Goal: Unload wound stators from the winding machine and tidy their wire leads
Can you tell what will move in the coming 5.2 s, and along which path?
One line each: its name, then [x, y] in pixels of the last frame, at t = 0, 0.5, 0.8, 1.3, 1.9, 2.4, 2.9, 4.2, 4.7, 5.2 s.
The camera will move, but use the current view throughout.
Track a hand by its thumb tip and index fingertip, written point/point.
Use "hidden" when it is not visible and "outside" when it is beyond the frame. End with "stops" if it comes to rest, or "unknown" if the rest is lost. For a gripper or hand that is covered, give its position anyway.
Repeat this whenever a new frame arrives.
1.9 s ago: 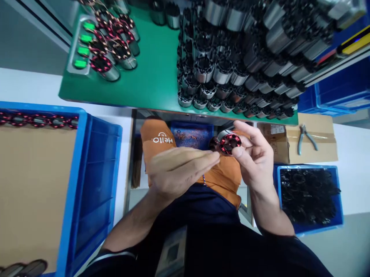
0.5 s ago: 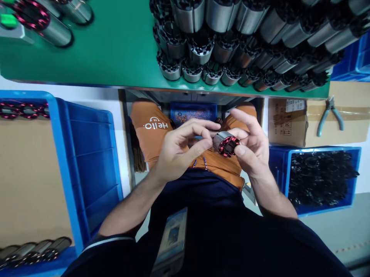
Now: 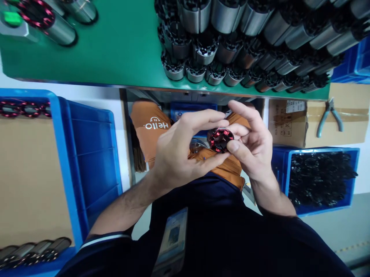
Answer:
steel stator with red windings: [221, 140] [218, 145] [210, 141] [215, 140] [218, 148] [220, 148] [224, 163] [222, 158] [223, 159] [220, 156]
left hand: [240, 162]/[224, 116] [222, 150]/[242, 132] [223, 141]/[220, 129] [241, 152]/[227, 130] [232, 150]/[224, 144] [220, 143]/[222, 150] [235, 175]/[241, 162] [226, 165]/[237, 158] [230, 166]/[236, 157] [223, 163]/[234, 153]
right hand: [226, 146]/[229, 103] [223, 147]/[229, 136] [259, 120]/[261, 120] [230, 149]/[236, 141] [225, 144]/[223, 140] [232, 160]/[233, 157] unknown

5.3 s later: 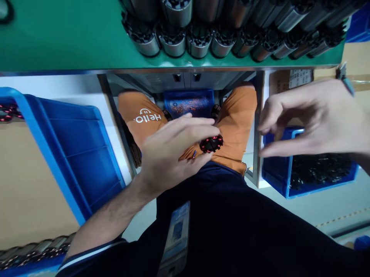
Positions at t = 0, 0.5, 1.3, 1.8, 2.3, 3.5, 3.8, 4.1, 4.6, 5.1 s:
steel stator with red windings: [211, 143] [176, 124] outside stops
steel stator with red windings: [2, 9] [2, 9] outside [223, 119] [223, 119] [219, 135] [217, 143] [204, 131] [201, 133] [214, 135]
left hand: [215, 148]/[225, 138] [176, 127]/[168, 117] [22, 12]/outside [196, 144]/[204, 137] [208, 128]/[201, 118] [225, 164]/[216, 114] [221, 151]/[234, 120] [220, 133]/[212, 111] [229, 134]/[211, 111] [223, 130]/[222, 118]
right hand: [255, 151]/[262, 141] [257, 133]/[258, 130] [214, 148]/[211, 144] [221, 119]/[216, 98] [219, 127]/[221, 98] [219, 141]/[210, 94] [220, 145]/[222, 126] [235, 127]/[241, 108] [227, 130]/[227, 121] [218, 130]/[217, 125]

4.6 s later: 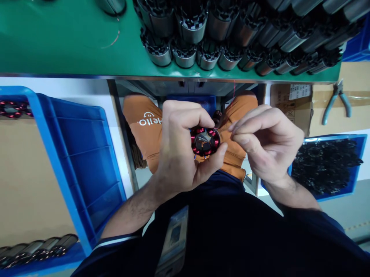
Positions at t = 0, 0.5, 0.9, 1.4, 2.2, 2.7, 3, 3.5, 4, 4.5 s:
steel stator with red windings: [205, 141] [217, 142] [217, 153] [220, 155] [221, 149] [218, 152] [218, 152] [226, 154] [216, 150] [96, 45]
left hand: [234, 144]/[219, 123] [227, 139]/[227, 128] [221, 140]/[225, 142] [229, 164]/[234, 151] [220, 154]/[231, 159] [220, 156]/[230, 151] [223, 159]/[236, 159] [221, 161]/[234, 168] [219, 155]/[227, 154] [121, 59]/[108, 57]
right hand: [232, 141]/[232, 132] [222, 139]/[222, 134] [228, 153]/[226, 150] [239, 171]/[237, 158] [249, 154]/[248, 153] [267, 147]/[263, 144] [235, 167]/[243, 165] [233, 164]/[236, 158] [233, 164]/[236, 161] [237, 154]/[239, 149]

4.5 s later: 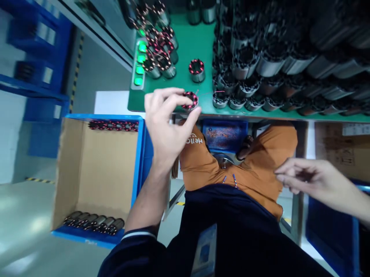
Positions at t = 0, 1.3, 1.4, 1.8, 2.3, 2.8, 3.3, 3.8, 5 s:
steel stator with red windings: [189, 101] [200, 89] stops
steel stator with copper windings: [166, 67] [271, 151] [274, 152] [269, 147] [269, 150] [258, 167] [252, 167] [246, 172] [244, 172]
left hand: [203, 110]/[196, 109] [247, 167]/[251, 167] [248, 166]/[255, 152] [252, 161]/[259, 163] [263, 155]/[260, 155] [259, 168]/[252, 164] [264, 191]/[262, 155] [255, 175]/[258, 162] [259, 172]/[250, 168]
right hand: [276, 184]/[278, 180] [281, 153]/[266, 133] [286, 155]/[270, 135] [281, 147]/[261, 133] [268, 161]/[275, 134] [257, 176]/[256, 142] [255, 179]/[256, 142] [273, 164]/[275, 157] [255, 170]/[248, 163]

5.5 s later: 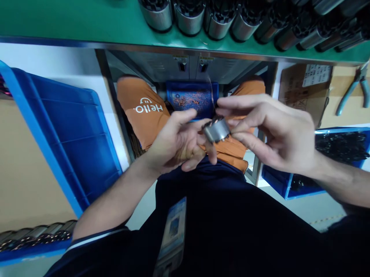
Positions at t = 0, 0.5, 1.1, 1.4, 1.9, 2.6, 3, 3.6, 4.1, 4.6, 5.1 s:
steel stator with copper windings: [216, 130] [225, 145] [225, 143] [240, 142] [230, 141] [234, 147] [185, 124] outside stops
steel stator with copper windings: outside outside outside outside outside outside outside hidden [156, 67] [238, 112] [244, 105]
left hand: [208, 122]/[219, 132] [235, 153]/[240, 135] [231, 153]/[241, 136] [241, 150]/[257, 155] [229, 147]/[247, 153] [232, 150]/[246, 160] [192, 127]/[187, 123] unknown
right hand: [232, 138]/[230, 137] [262, 151]/[262, 123] [254, 158]/[270, 154] [257, 156]/[246, 157] [270, 147]/[255, 152] [250, 154]/[249, 156] unknown

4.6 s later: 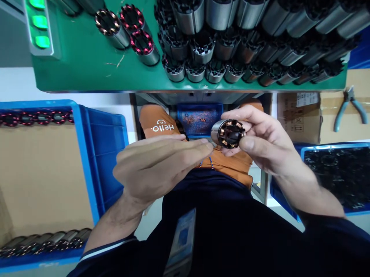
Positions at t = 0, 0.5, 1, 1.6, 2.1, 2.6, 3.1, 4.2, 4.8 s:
steel stator with copper windings: [228, 134] [232, 129] [222, 143] [219, 137] [210, 140] [211, 132] [214, 142] [224, 158] [222, 157]
left hand: [203, 156]/[206, 152] [219, 134]/[212, 127] [216, 135]/[213, 135] [225, 153]/[216, 118] [222, 140]/[219, 126] [226, 135]/[215, 119] [234, 143]/[215, 132] [230, 166]/[233, 151] [226, 162]/[230, 152]
right hand: [235, 141]/[222, 117] [232, 138]/[228, 113] [222, 154]/[218, 129] [221, 150]/[222, 112] [246, 116]/[247, 120] [227, 137]/[231, 134] [218, 142]/[214, 132] [241, 170]/[243, 167] [237, 168]/[251, 167]

